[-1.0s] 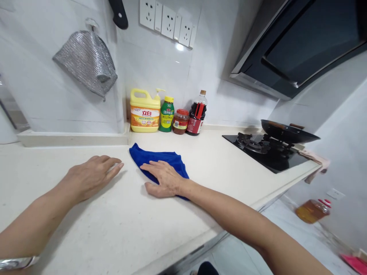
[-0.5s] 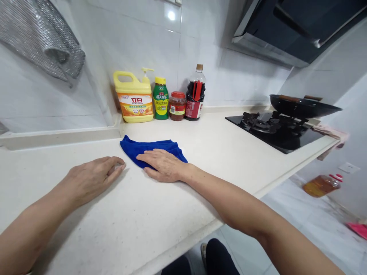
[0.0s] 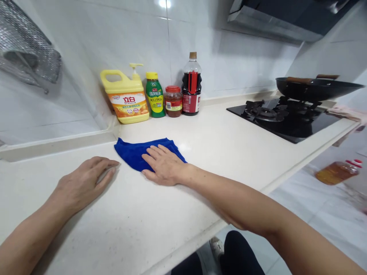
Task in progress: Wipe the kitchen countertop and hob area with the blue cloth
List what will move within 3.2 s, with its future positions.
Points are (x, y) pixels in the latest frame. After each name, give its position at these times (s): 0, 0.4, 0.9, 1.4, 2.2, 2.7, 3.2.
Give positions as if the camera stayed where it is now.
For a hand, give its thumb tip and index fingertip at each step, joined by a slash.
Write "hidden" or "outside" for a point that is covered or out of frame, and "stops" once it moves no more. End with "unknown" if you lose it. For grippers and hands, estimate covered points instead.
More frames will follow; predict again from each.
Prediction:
blue cloth: (150, 154) (152, 149) (155, 149) (145, 158) (151, 172) (155, 168) (114, 215)
left hand: (114, 170)/(117, 166) (120, 174)/(122, 165) (120, 171)/(122, 154) (113, 165)/(115, 172) (135, 178)/(142, 176) (110, 173)/(108, 162) (107, 173)/(114, 164)
right hand: (141, 173)/(143, 157) (156, 150)/(157, 136) (161, 163)/(162, 154) (161, 160)/(167, 165) (144, 170)/(145, 157) (153, 171)/(155, 153) (113, 222)/(109, 189)

